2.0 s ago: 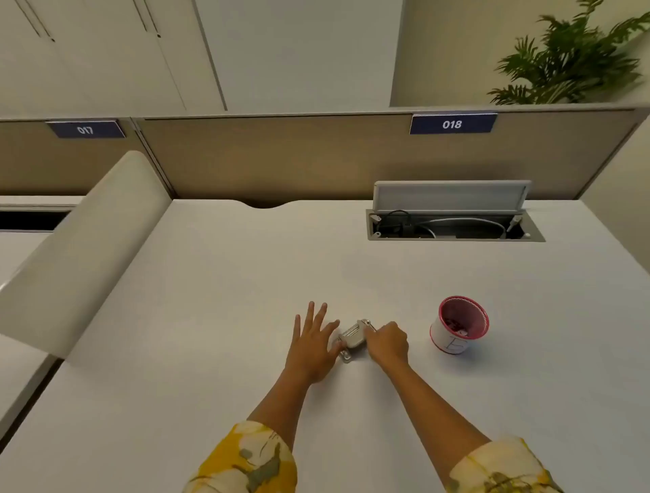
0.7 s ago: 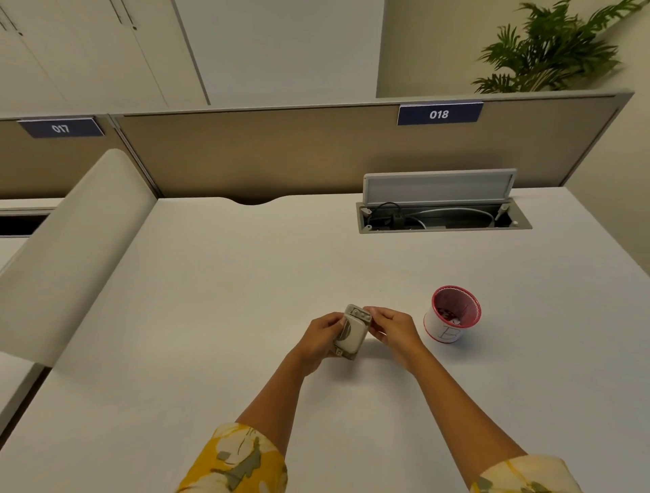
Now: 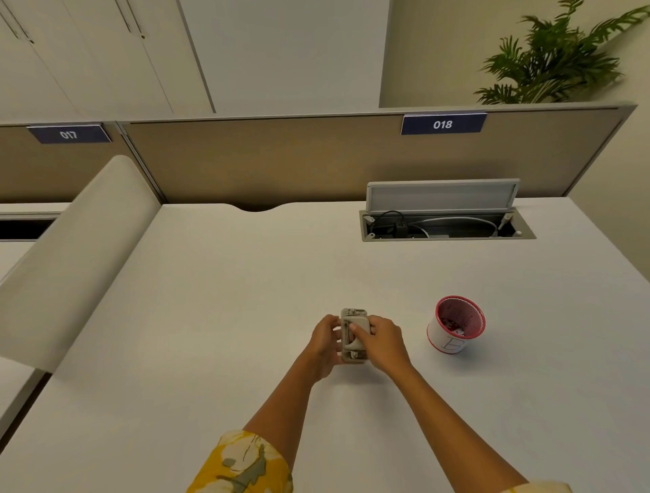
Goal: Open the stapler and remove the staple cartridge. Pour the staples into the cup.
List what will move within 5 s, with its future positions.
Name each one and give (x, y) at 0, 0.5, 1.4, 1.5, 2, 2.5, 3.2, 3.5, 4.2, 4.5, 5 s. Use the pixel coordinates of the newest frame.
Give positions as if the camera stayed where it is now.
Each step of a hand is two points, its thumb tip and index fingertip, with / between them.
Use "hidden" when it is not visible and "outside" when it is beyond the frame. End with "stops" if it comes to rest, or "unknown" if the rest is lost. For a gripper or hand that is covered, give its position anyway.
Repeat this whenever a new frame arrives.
gray metal hole punch (stapler-like): (353, 334) (352, 334) (367, 314) (368, 313) (365, 312) (373, 308) (383, 355) (389, 363) (410, 375) stops
clear plastic cartridge tray: hidden hidden hidden hidden hidden (351, 317) (335, 326) (347, 328) (398, 330) (443, 315) (467, 311)
left hand: (337, 321)/(357, 326) (336, 311)/(356, 322) (350, 314)/(368, 315) (349, 313)/(368, 315) (346, 316)/(365, 314) (335, 318)/(351, 316) (319, 328)/(335, 326) (330, 329)/(346, 328) (378, 322)/(396, 332) (410, 310)/(428, 315) (445, 344)/(450, 319)
right hand: (352, 323)/(355, 325) (351, 324)/(351, 321) (373, 297)/(369, 303) (374, 296)/(370, 302) (369, 294)/(368, 302) (380, 294)/(369, 297) (386, 341)/(381, 349) (389, 340)/(391, 361) (423, 313)/(414, 321) (479, 301)/(470, 307) (497, 310)/(497, 303)

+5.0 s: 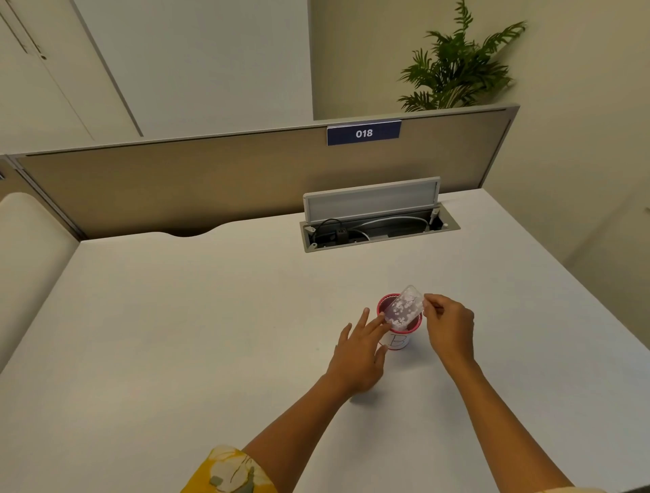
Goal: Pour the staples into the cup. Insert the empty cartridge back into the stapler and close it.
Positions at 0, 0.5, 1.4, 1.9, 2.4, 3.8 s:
gray metal hole punch (stapler-like): (352, 381) (352, 381) (352, 381) (352, 381) (341, 366) (313, 351)
clear plastic cartridge tray: (404, 307) (398, 312) (397, 296) (328, 329) (298, 351) hidden
left hand: (387, 342)/(390, 317) (387, 345)/(391, 320) (365, 315)/(362, 298) (325, 324)/(328, 325) (293, 346)/(298, 340) (296, 334)/(325, 327)
right hand: (428, 301)/(429, 295) (411, 324)/(417, 308) (425, 300)/(428, 291) (348, 320)/(351, 311) (337, 361)/(345, 351) (317, 330)/(320, 332)

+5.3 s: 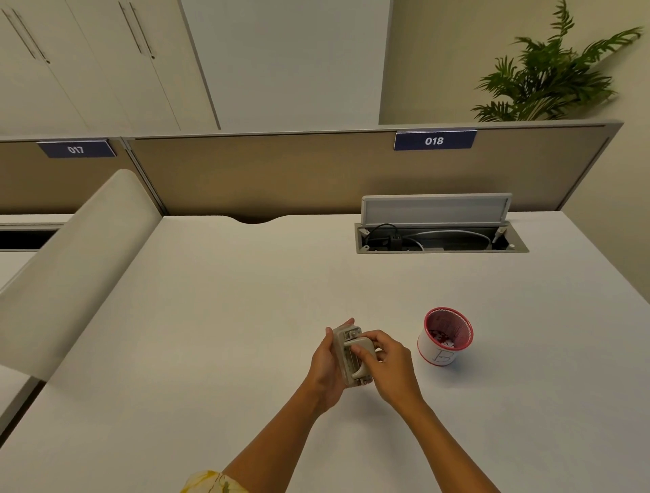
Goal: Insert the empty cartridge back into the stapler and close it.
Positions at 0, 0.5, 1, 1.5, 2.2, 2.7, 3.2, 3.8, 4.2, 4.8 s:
gray metal hole punch (stapler-like): (354, 356) (358, 356) (361, 355) (357, 362) (344, 349) (343, 344) (340, 337) (329, 318) (327, 303) (330, 253)
left hand: (327, 331)/(354, 325) (339, 333)/(360, 328) (344, 333)/(359, 325) (343, 336)/(360, 329) (327, 330)/(346, 322) (321, 332)/(341, 329) (322, 333)/(336, 326) (314, 317)/(322, 315) (316, 306)/(315, 299) (318, 270)/(323, 261)
right hand: (354, 343)/(357, 336) (353, 343)/(357, 336) (357, 342)/(359, 335) (365, 341)/(362, 332) (366, 359)/(358, 354) (367, 344)/(361, 340) (355, 354)/(356, 340) (349, 337)/(350, 318) (346, 324)/(347, 304) (348, 275)/(355, 263)

